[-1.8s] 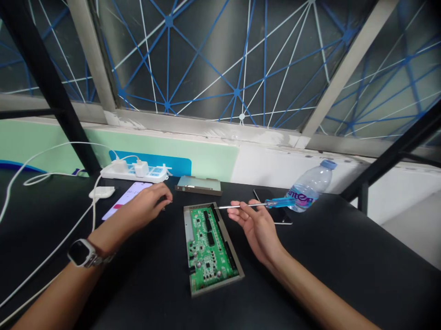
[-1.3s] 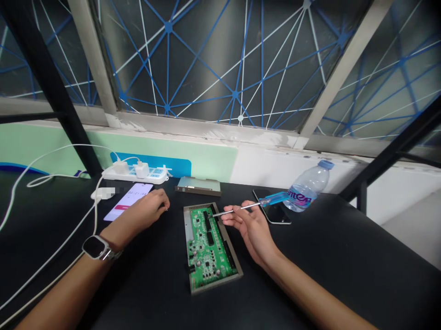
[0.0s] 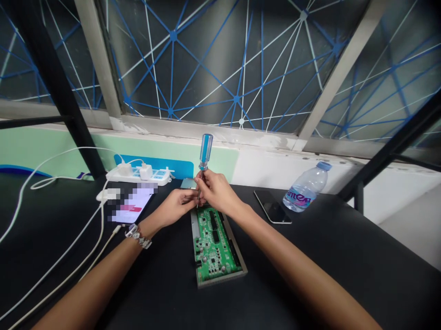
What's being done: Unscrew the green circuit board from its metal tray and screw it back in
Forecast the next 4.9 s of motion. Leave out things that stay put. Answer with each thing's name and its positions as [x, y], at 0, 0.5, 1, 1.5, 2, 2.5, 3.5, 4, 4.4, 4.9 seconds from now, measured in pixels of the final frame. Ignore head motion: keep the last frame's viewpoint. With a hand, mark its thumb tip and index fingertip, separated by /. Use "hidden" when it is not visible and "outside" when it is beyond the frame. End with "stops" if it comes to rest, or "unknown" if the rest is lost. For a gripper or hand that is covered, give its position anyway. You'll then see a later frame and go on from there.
right hand: [196, 179]/[197, 183] [197, 182]/[196, 187] [196, 180]/[199, 179] [197, 172]/[209, 180] [198, 172]/[200, 176] [199, 170]/[213, 178] [200, 171]/[213, 179] [202, 173]/[206, 179] [199, 172]/[213, 177] [203, 173]/[206, 176]

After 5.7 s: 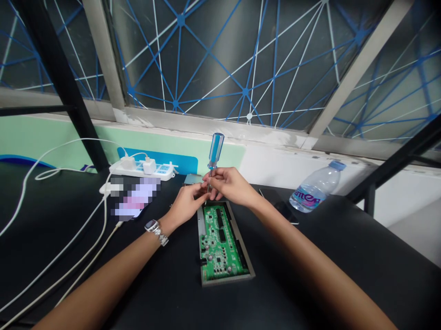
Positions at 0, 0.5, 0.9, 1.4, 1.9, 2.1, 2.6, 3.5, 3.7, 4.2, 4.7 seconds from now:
blue-handled screwdriver: [212, 169] [211, 169] [211, 169] [210, 169] [211, 168] [211, 170] [212, 169] [220, 163] [250, 178] [264, 201] [267, 203]
small metal screw: hidden hidden hidden hidden hidden hidden hidden hidden [210, 209] [218, 214] [215, 210]
left hand: [211, 194]/[211, 197] [212, 196]/[214, 195] [210, 195]/[211, 198] [216, 196]/[216, 198] [209, 196]/[210, 198] [212, 195]/[210, 200] [215, 197]/[215, 197] [205, 197]/[206, 198] [207, 208]/[210, 207] [212, 217]/[213, 220] [213, 213]/[214, 212]
right hand: [204, 180]/[204, 183] [206, 181]/[211, 181] [205, 183]/[204, 181] [204, 184]/[210, 184] [206, 183]/[205, 182] [202, 185]/[201, 183] [205, 184]/[211, 185] [216, 180]/[215, 179] [230, 187]/[238, 186] [244, 203]/[255, 203] [248, 204]/[258, 204]

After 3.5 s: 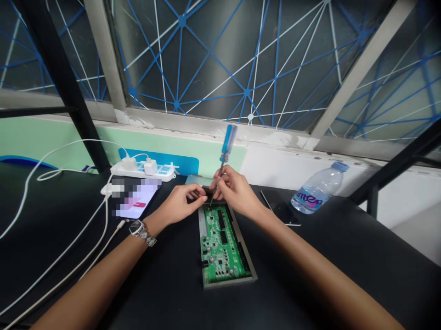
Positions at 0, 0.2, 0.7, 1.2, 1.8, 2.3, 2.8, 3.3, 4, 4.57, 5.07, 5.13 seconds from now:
blue-handled screwdriver: [223, 164] [253, 179] [267, 203] [270, 205] [265, 207] [270, 205] [265, 207] [264, 200] [247, 224] [241, 207] stops
small metal screw: hidden [212, 211] [220, 216] [217, 211] [219, 208] hidden hidden hidden hidden hidden hidden hidden
left hand: [207, 198]/[208, 199] [209, 210]/[212, 209] [214, 219]/[215, 222] [215, 215]/[216, 214] [216, 210]/[217, 212] [181, 202]/[182, 204] [175, 208]/[180, 205] [180, 206]/[184, 205] [211, 200]/[213, 204] [210, 199]/[213, 201] [213, 196]/[208, 206] [213, 196]/[209, 206]
right hand: [218, 181]/[217, 180] [232, 189]/[240, 187] [247, 205]/[258, 204] [250, 206]/[261, 206] [249, 206]/[257, 204] [251, 204]/[261, 203] [248, 208]/[257, 206] [250, 202]/[255, 200] [244, 221]/[247, 222] [220, 228]/[227, 229] [218, 223]/[222, 228] [218, 223]/[222, 228]

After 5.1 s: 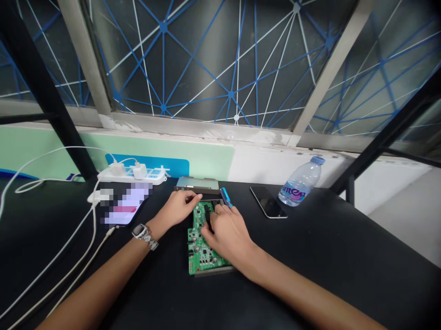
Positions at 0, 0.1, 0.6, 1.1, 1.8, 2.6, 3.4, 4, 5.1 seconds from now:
green circuit board: [206, 240] [205, 240] [197, 241] [188, 241] [178, 248] [166, 248] [159, 243] [189, 239] [197, 213]
left hand: [202, 196]/[198, 206] [202, 196]/[198, 205] [202, 195]/[199, 205] [197, 188]/[197, 195] [190, 189]/[190, 192] [188, 187]/[183, 196] [187, 184]/[181, 192] [197, 191]/[193, 201] [195, 186]/[203, 183]
right hand: [208, 221]/[212, 226] [207, 221]/[212, 226] [200, 223]/[205, 226] [192, 223]/[199, 231] [183, 227]/[191, 232] [173, 228]/[182, 235] [183, 227]/[193, 236] [207, 223]/[214, 227] [214, 208]/[222, 212]

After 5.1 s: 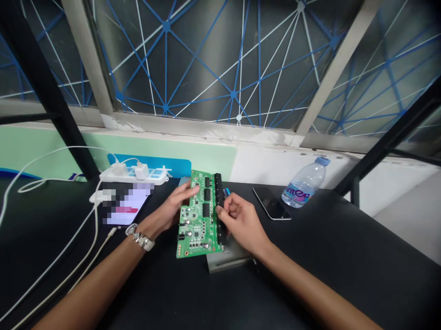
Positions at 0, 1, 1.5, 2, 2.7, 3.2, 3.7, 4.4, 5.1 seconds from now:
green circuit board: [201, 214] [217, 218] [219, 216] [218, 199] [219, 217] [218, 203] [220, 197] [217, 215] [207, 220]
left hand: [198, 186]/[206, 183] [213, 196]/[210, 179] [210, 197]/[221, 188] [210, 195]/[215, 192] [213, 198]/[217, 209] [209, 194]/[211, 205] [192, 184]/[202, 198] [202, 188]/[203, 204] [213, 197]/[209, 203]
right hand: [217, 208]/[225, 212] [222, 225]/[218, 205] [223, 228]/[219, 204] [234, 235]/[226, 212] [219, 238]/[226, 193] [226, 222]/[224, 207] [232, 206]/[231, 208] [234, 215]/[229, 193] [232, 261]/[227, 199]

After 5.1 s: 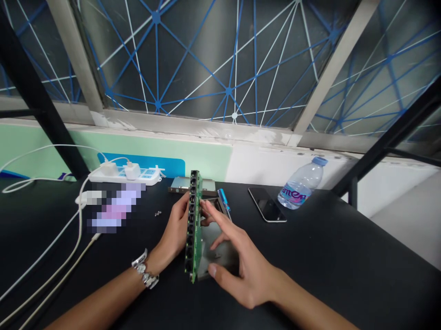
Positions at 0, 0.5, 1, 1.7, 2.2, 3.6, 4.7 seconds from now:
green circuit board: [194, 225] [197, 225] [199, 222] [204, 211] [211, 213] [197, 227] [204, 204]
left hand: [201, 200]/[198, 207] [201, 206]/[201, 207] [198, 195]/[202, 201] [196, 191]/[195, 204] [202, 201]/[194, 204] [206, 201]/[204, 194] [188, 198]/[196, 188]
right hand: [219, 270]/[214, 204] [212, 263]/[210, 203] [206, 269]/[209, 204] [215, 244]/[213, 199] [222, 216]/[215, 195] [202, 282]/[199, 211] [217, 225]/[212, 215]

